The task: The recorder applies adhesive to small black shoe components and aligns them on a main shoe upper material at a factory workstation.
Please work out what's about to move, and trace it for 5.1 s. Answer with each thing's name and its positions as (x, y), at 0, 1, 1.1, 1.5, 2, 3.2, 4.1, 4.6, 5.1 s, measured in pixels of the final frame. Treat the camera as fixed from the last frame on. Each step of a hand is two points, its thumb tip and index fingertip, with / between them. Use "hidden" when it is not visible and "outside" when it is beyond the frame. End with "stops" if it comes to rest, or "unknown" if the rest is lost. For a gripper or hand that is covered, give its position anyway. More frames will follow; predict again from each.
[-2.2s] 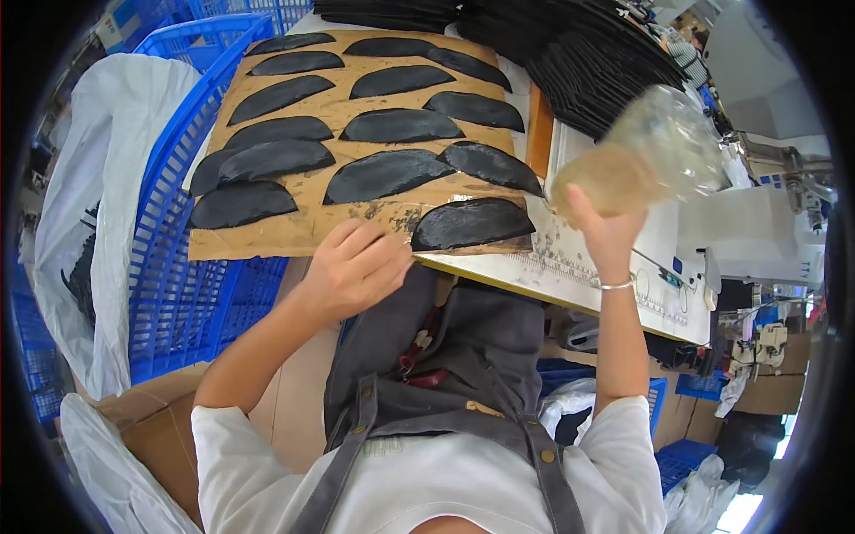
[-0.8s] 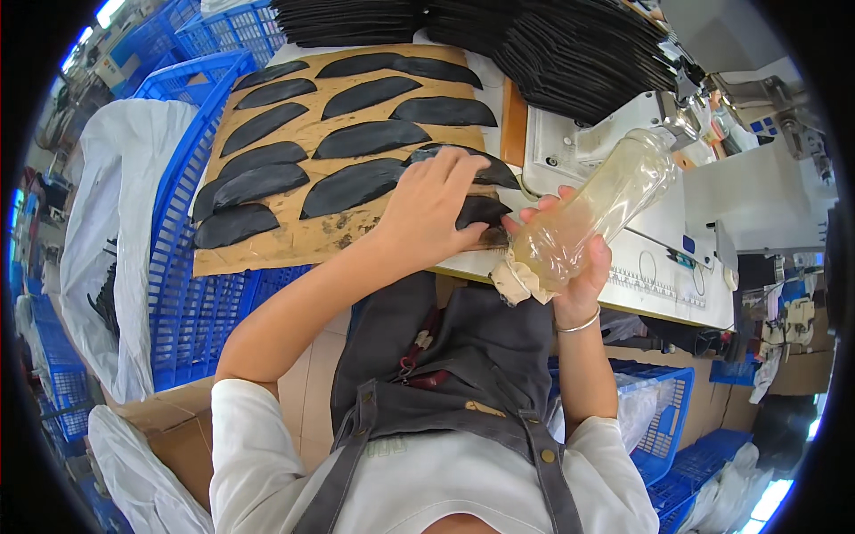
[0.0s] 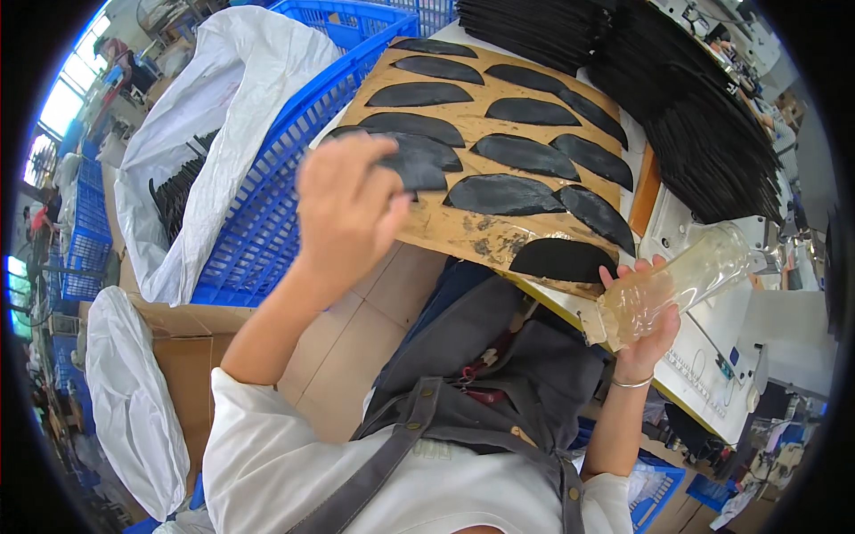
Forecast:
clear plastic glue bottle: (668, 286) (638, 215) (637, 213) (660, 208) (701, 254) (713, 266) (699, 415) (666, 404) (650, 409)
clear plastic bottle cap: hidden hidden hidden hidden hidden hidden hidden (738, 413) (723, 402)
black crescent shoe piece: (401, 171) (391, 204) stops
left hand: (399, 190)/(384, 184) (486, 283)/(505, 270) (488, 282)/(505, 271) (488, 283)/(502, 273) (481, 282)/(498, 272) (481, 282)/(501, 271) (516, 310)/(523, 308) (618, 440)/(652, 365) (614, 434)/(656, 373)
right hand: (677, 309)/(655, 254) (535, 266)/(570, 199) (535, 260)/(573, 199) (578, 233)/(614, 198) (625, 260)/(666, 228) (638, 268)/(681, 228) (721, 418)/(733, 392) (651, 415)/(651, 411) (709, 395)/(732, 385)

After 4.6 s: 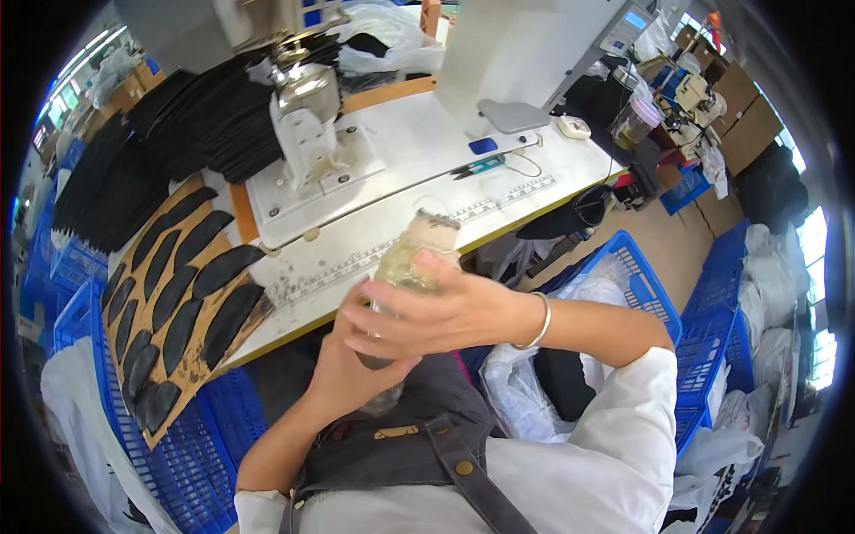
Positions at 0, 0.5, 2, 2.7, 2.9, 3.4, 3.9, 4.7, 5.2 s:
clear plastic glue bottle: (401, 294) (414, 301) (420, 297) (557, 242) (618, 140) (577, 114) stops
clear plastic bottle cap: (500, 183) (504, 187) (423, 218) (626, 183) (654, 102) (614, 75) stops
thin dark rubber band: (428, 208) (428, 208) (428, 208) (428, 208) (428, 208) (426, 211) (421, 201) (404, 109) hidden
thin dark rubber band: (522, 164) (522, 164) (522, 164) (522, 164) (522, 164) (522, 164) (524, 154) (404, 110) hidden
left hand: (413, 362)/(364, 284) (422, 353)/(379, 281) (447, 356)/(413, 277) (445, 355)/(402, 297) (413, 326)/(403, 328) (416, 239)/(423, 226) (425, 185)/(423, 190) (376, 263)/(387, 262) (359, 343)/(351, 349)
right hand: (403, 316)/(372, 327) (491, 201)/(496, 166) (446, 290)/(441, 192) (516, 263)/(548, 208) (592, 138)/(621, 130) (545, 169)/(558, 156) (534, 163)/(532, 167) (406, 77)/(408, 79) (522, 199)/(525, 197)

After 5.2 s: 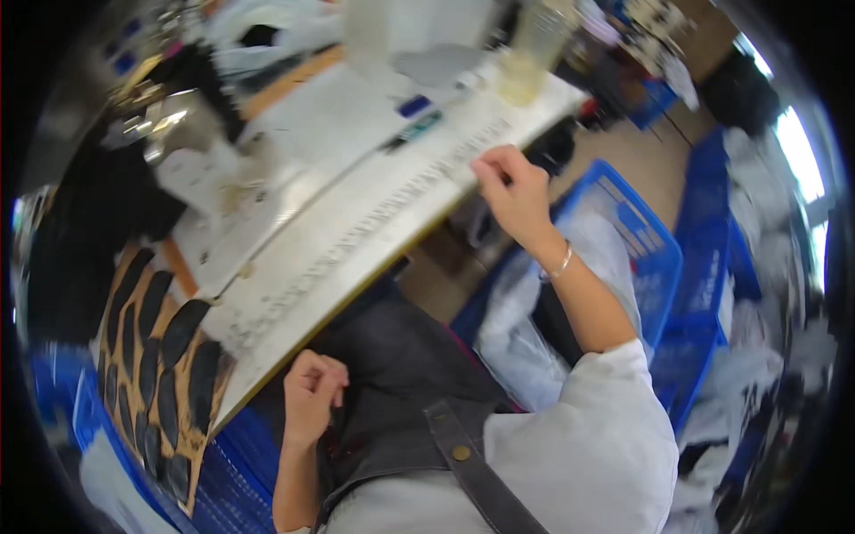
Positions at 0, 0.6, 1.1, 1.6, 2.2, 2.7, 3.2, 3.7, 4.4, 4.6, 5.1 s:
black crescent shoe piece: (203, 384) (203, 384) (203, 384) (203, 384) (203, 384) (203, 384) (207, 367) (201, 387) (152, 400) (170, 379) (214, 311)
stack of black shoe uppers: (554, 320) (564, 324) (567, 332) (373, 246) (316, 211) (326, 236) (324, 230) (259, 259) stops
black wavy-edged shoe upper: hidden hidden hidden hidden hidden (337, 238) (329, 225) (262, 257) stops
left hand: (337, 369)/(331, 377) (380, 357)/(376, 371) (400, 376)/(395, 367) (380, 378)/(201, 311) (306, 285)/(231, 250) (257, 290)/(257, 264) (230, 370)/(214, 363) (206, 378)/(201, 373) (136, 438)/(127, 412) (142, 448)/(132, 404) (245, 343)/(244, 307)
right hand: (482, 160)/(485, 157) (564, 320)/(578, 311) (569, 340)/(584, 316) (442, 251)/(359, 173) (434, 220)/(420, 85) (393, 179)/(377, 149) (366, 149)/(366, 147) (363, 176)/(368, 96) (263, 437)/(243, 413) (268, 406)/(262, 394) (259, 237)/(287, 192)

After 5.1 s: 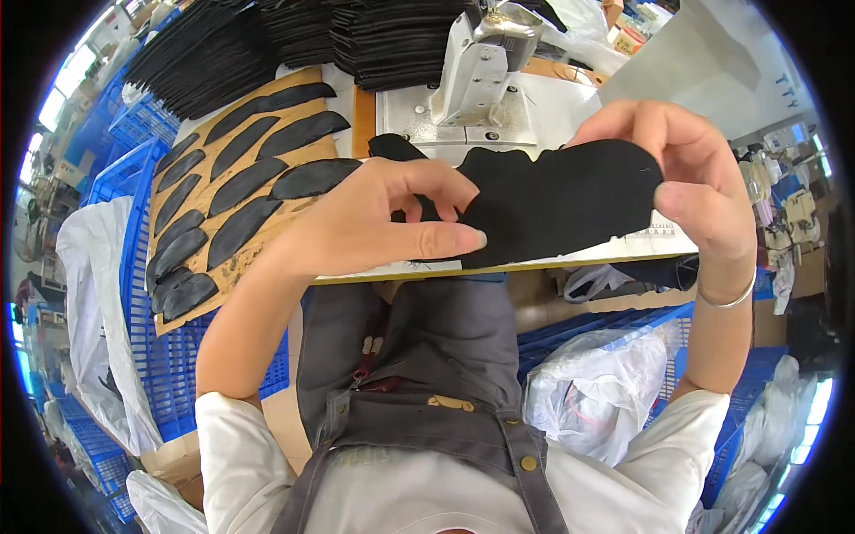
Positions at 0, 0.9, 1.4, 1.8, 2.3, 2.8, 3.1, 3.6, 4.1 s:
black crescent shoe piece: (561, 200) (514, 220) (512, 220) (512, 219) (506, 219) (498, 223) (518, 216) (535, 227) (544, 232)
left hand: (467, 235)/(467, 206) (466, 231)/(422, 218) (468, 236)/(424, 220) (467, 236)/(425, 218) (460, 229)/(426, 206) (455, 228)/(426, 214) (465, 255)/(499, 171) (499, 303)/(547, 205) unknown
right hand: (666, 204)/(650, 183) (571, 237)/(596, 240) (570, 241)/(593, 241) (569, 241)/(593, 241) (554, 250)/(592, 236) (553, 250)/(590, 235) (565, 235)/(589, 234) (569, 232)/(585, 232) (569, 238)/(583, 209)

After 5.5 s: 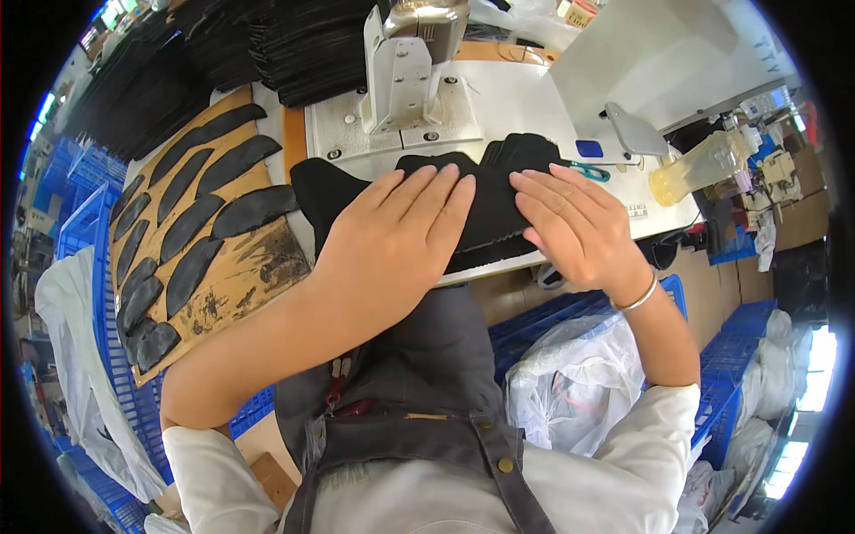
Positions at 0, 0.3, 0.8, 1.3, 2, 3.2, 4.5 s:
black crescent shoe piece: (489, 214) (509, 151) hidden hidden hidden hidden hidden
black crescent shoe piece: (254, 211) (254, 211) (273, 209) (229, 163) (341, 145) (448, 251) (454, 239)
black crescent shoe piece: (191, 274) (191, 274) (191, 274) (191, 274) (294, 252) (272, 272) (272, 272)
black wavy-edged shoe upper: (441, 200) (493, 139) (527, 100) (522, 108) stops
left hand: (439, 257)/(460, 183) (409, 236)/(424, 144) (291, 222)/(283, 202) (226, 173)/(222, 168) (278, 264)/(262, 234) (340, 269)/(325, 233) (411, 256)/(351, 250)
right hand: (518, 240)/(513, 193) (579, 167)/(578, 121) (556, 134)/(550, 105) (556, 166)/(549, 129) (335, 202)/(334, 175) (460, 250)/(432, 226) (469, 254)/(475, 204)

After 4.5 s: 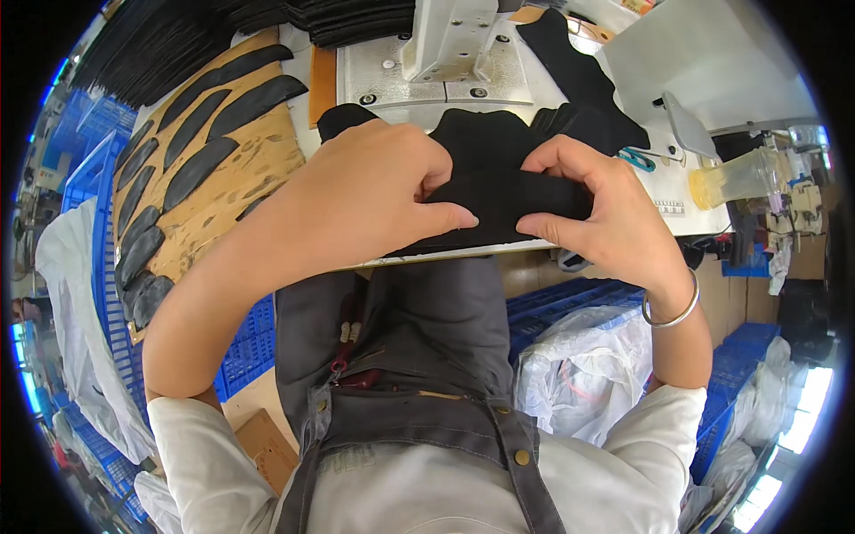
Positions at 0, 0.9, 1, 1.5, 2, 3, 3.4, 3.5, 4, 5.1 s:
black crescent shoe piece: (508, 207) (484, 212) (484, 212) (531, 209) (540, 216) (555, 205) (559, 193) (564, 190) hidden hidden
black crescent shoe piece: (254, 208) (254, 208) (254, 208) (254, 208) (254, 208) (254, 208) (254, 208) (254, 208) (254, 208) (500, 165)
black wavy-edged shoe upper: (474, 167) (474, 167) (474, 167) (474, 167) (474, 167) (474, 167) (486, 168) (498, 167) (618, 49) (577, 48)
left hand: (457, 219)/(389, 203) (424, 228)/(394, 196) (404, 228)/(388, 175) (481, 297)/(521, 168) (471, 307)/(517, 197) (468, 289)/(551, 202) (507, 264)/(557, 170) (513, 239)/(552, 163) (307, 195)/(315, 157) (337, 86)/(403, 98)
right hand: (522, 226)/(535, 171) (512, 233)/(536, 168) (513, 234)/(538, 170) (554, 201)/(576, 201) (563, 215)/(596, 215) (593, 252)/(605, 188) (575, 219)/(580, 187) (584, 220)/(586, 186) (642, 101)/(639, 65) (488, 214)/(516, 179)

